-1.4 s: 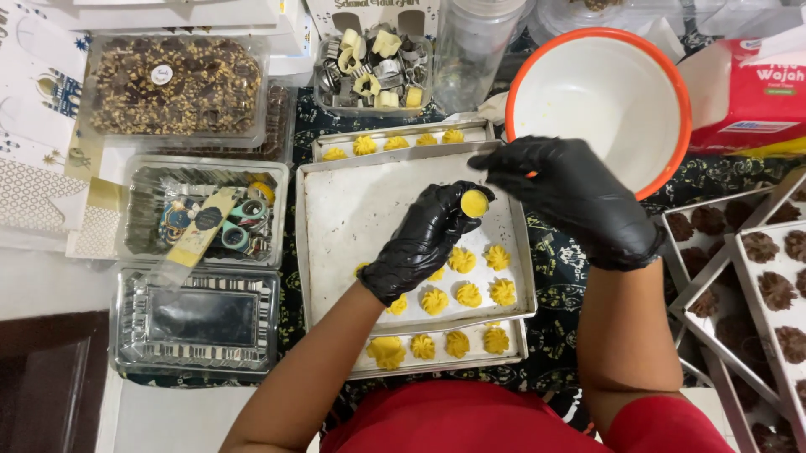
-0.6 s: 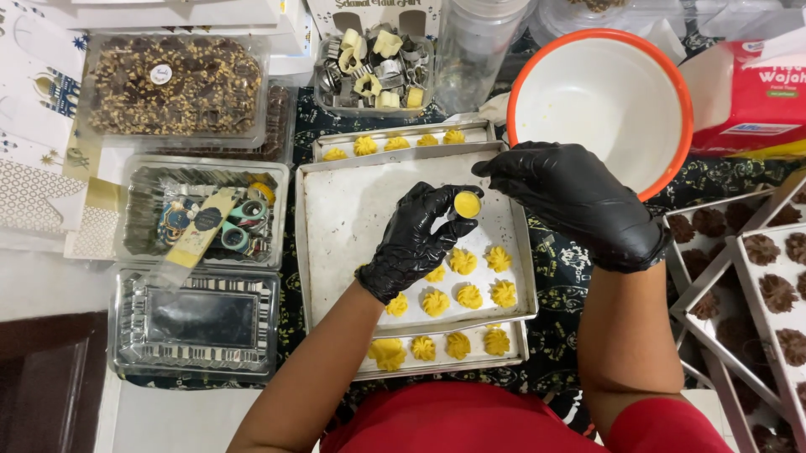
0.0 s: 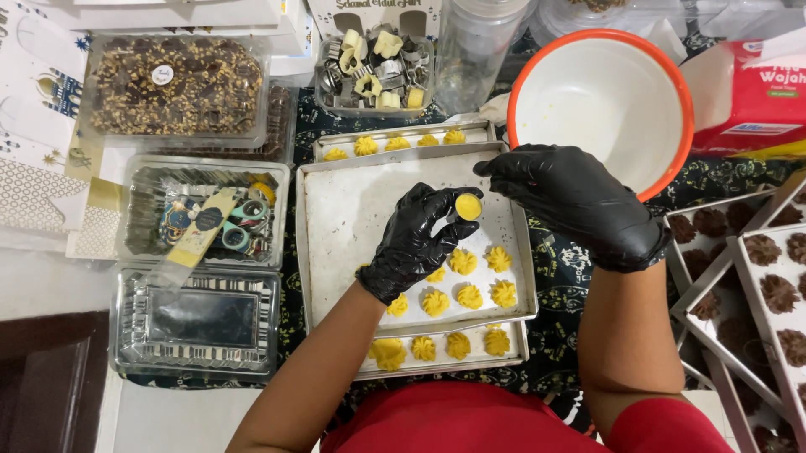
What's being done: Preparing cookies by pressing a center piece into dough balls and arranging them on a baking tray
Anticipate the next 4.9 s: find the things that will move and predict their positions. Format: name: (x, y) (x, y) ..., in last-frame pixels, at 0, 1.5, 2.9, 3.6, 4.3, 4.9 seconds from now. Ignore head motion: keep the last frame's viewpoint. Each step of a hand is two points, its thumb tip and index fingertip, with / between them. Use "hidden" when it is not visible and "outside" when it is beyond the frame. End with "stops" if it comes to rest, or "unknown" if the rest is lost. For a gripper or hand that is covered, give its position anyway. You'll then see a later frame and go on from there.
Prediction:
small metal cookie nozzle: (467, 208) (460, 208) (503, 212) (505, 213) (497, 215) (496, 217)
left hand: (472, 220)/(468, 189) (467, 218)/(461, 198) (502, 219)/(499, 216) (508, 216)/(503, 214) (512, 220)/(503, 221) (502, 228)/(493, 223)
right hand: (487, 190)/(477, 174) (500, 192)/(454, 187) (493, 216)/(495, 197) (493, 202)/(495, 183) (490, 186)/(499, 180) (486, 189)/(494, 181)

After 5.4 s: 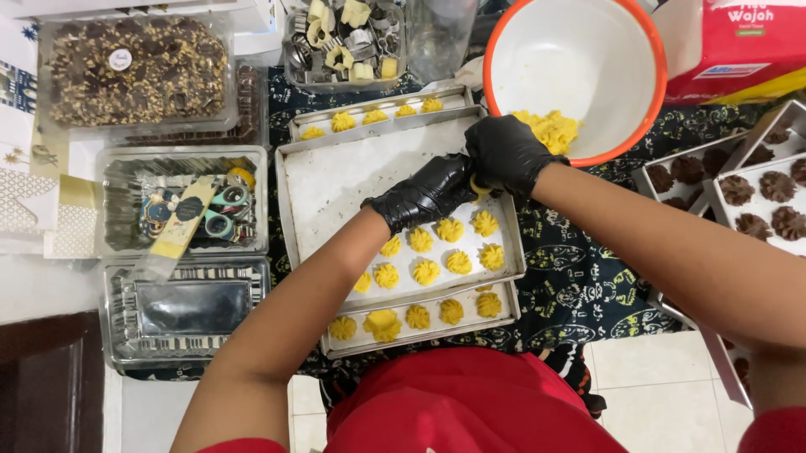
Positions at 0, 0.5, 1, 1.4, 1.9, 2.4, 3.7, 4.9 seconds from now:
small metal cookie nozzle: (479, 184) (477, 181) (478, 176) (478, 176) (485, 154) (495, 151) (460, 168) (444, 170)
left hand: (483, 189)/(472, 183) (479, 198)/(470, 184) (482, 194)/(472, 180) (478, 188)/(477, 166) (458, 164)/(471, 159) (461, 172)/(481, 158) (474, 179)/(464, 137) (470, 184)/(462, 149)
right hand: (466, 156)/(479, 148) (466, 163)/(483, 151) (471, 172)/(478, 145) (469, 167)/(477, 144) (488, 154)/(475, 139) (514, 145)/(498, 138) (466, 156)/(444, 128) (541, 141)/(548, 120)

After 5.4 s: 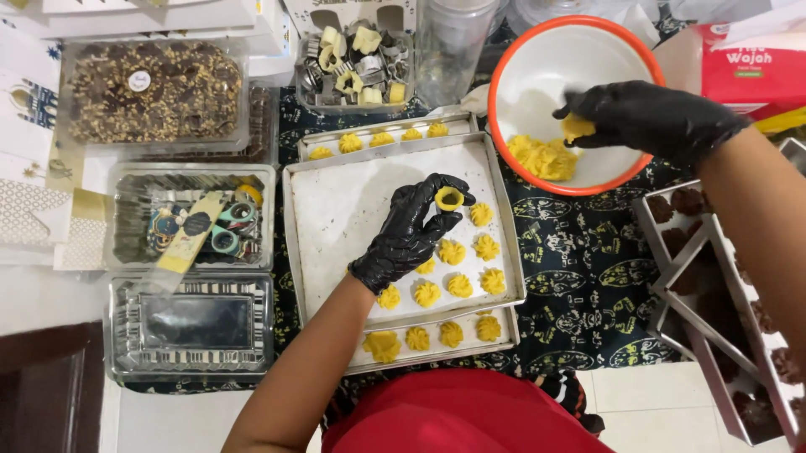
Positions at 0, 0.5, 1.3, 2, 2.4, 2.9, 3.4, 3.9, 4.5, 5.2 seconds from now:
piece of yellow dough: (577, 127) (572, 128) (492, 175) (453, 192) (456, 192) (461, 193) (450, 203) (449, 203) (445, 205) (437, 200)
left hand: (459, 210)/(466, 194) (459, 214)/(466, 198) (466, 218)/(457, 166) (443, 213)/(436, 161) (445, 215)/(439, 151) (447, 216)/(435, 160) (463, 224)/(450, 170) (450, 218)/(444, 191) stops
right hand: (566, 111)/(561, 124) (568, 115)/(568, 110) (464, 193)/(460, 165) (457, 186)/(441, 176) (466, 199)/(453, 193) (456, 202)/(468, 182) (491, 158)/(492, 138) (473, 202)/(444, 189) (468, 194)/(447, 195) (475, 216)/(440, 198)

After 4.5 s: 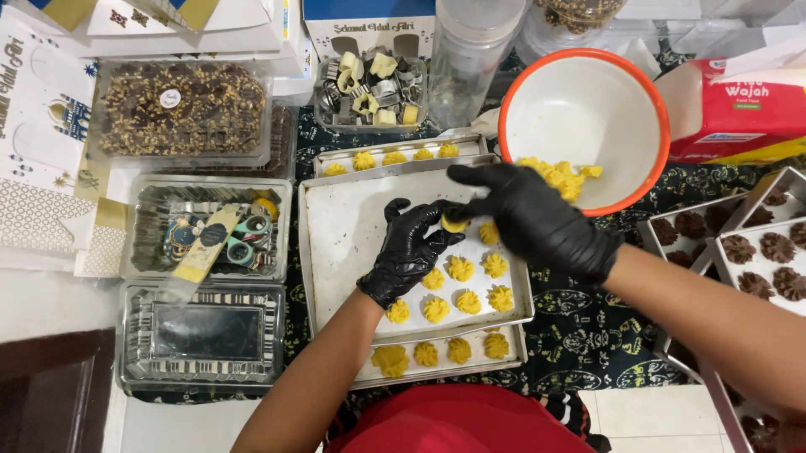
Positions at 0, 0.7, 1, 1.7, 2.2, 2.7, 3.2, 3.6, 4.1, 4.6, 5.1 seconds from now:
right hand: (477, 213)/(457, 213) (483, 234)/(450, 215) (491, 193)/(464, 175) (508, 213)/(432, 208) (485, 208)/(457, 209) (485, 234)/(447, 202) (481, 211)/(460, 186) (477, 226)/(449, 219) (486, 224)/(460, 204) (498, 241)/(466, 180) (496, 210)/(453, 202)

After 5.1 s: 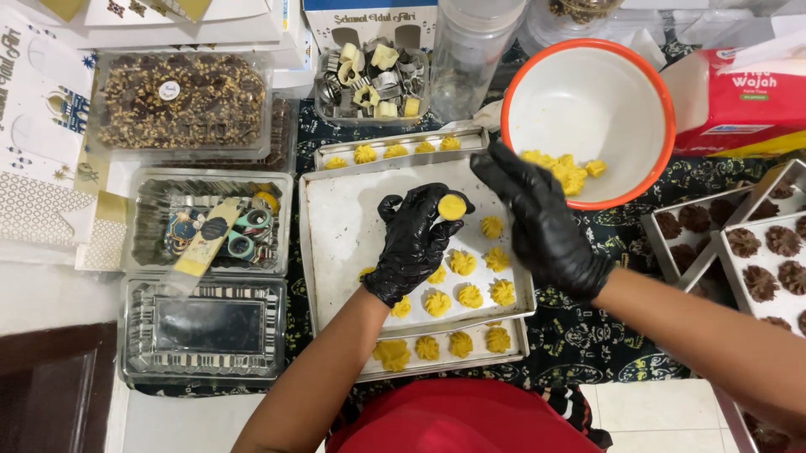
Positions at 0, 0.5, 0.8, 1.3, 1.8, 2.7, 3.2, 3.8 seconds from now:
small metal cookie nozzle: (451, 208) (448, 206) (446, 207) (448, 208) (461, 208) (475, 218) (473, 216) (471, 213)
piece of yellow dough: (451, 208) (448, 205) (446, 207) (448, 208) (461, 207) (475, 220) (474, 220) (471, 214)
left hand: (461, 220)/(448, 195) (457, 218)/(447, 192) (454, 219)/(446, 195) (459, 217)/(449, 192) (468, 219)/(459, 190) (477, 228)/(478, 217) (460, 220)/(469, 214) (467, 222)/(475, 213)
right hand: (499, 204)/(456, 195) (473, 234)/(458, 205) (502, 213)/(452, 193) (483, 222)/(452, 201) (494, 205)/(466, 172) (475, 218)/(472, 196) (464, 222)/(471, 195) (471, 214)/(466, 197)

